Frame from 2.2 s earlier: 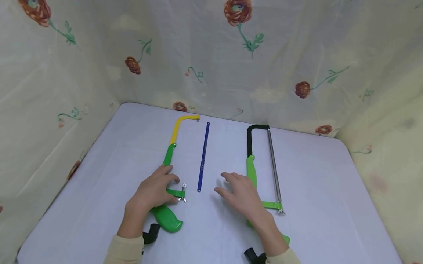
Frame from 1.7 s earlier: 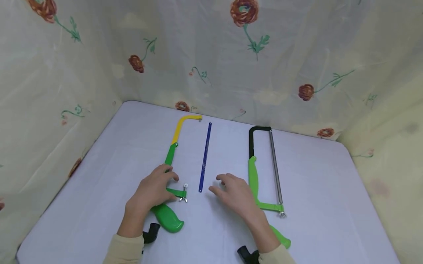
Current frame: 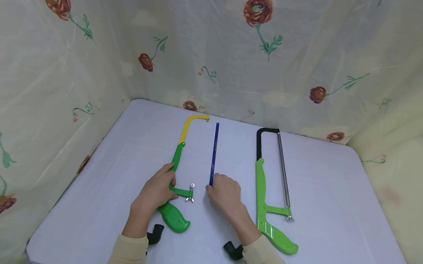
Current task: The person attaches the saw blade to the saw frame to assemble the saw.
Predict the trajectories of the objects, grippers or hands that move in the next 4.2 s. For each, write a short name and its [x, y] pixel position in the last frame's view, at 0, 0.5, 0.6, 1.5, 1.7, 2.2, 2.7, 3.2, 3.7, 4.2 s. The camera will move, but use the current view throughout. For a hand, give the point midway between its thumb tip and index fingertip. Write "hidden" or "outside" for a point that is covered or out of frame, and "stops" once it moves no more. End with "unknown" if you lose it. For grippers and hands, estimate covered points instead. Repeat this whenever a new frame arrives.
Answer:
right hand: [220, 184] [229, 186] [230, 186] [237, 187] [237, 187] [238, 185] [238, 185] [231, 179] [229, 177] [225, 177]

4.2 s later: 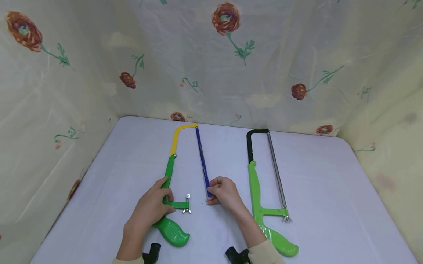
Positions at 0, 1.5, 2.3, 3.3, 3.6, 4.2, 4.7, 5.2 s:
blue saw blade: [203, 162] [195, 161] stops
right hand: [217, 183] [203, 184] [200, 183] [201, 182] [201, 181] [201, 182] [201, 181] [201, 178]

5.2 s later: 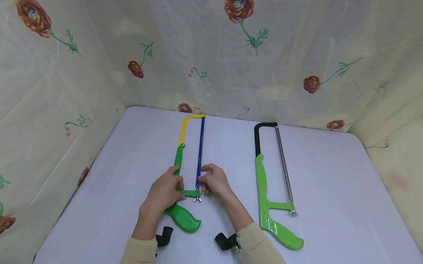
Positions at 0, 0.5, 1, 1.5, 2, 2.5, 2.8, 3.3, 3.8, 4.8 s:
right hand: [208, 171] [208, 168] [208, 168] [210, 175] [213, 187] [210, 196] [210, 198] [207, 199] [211, 199] [207, 200]

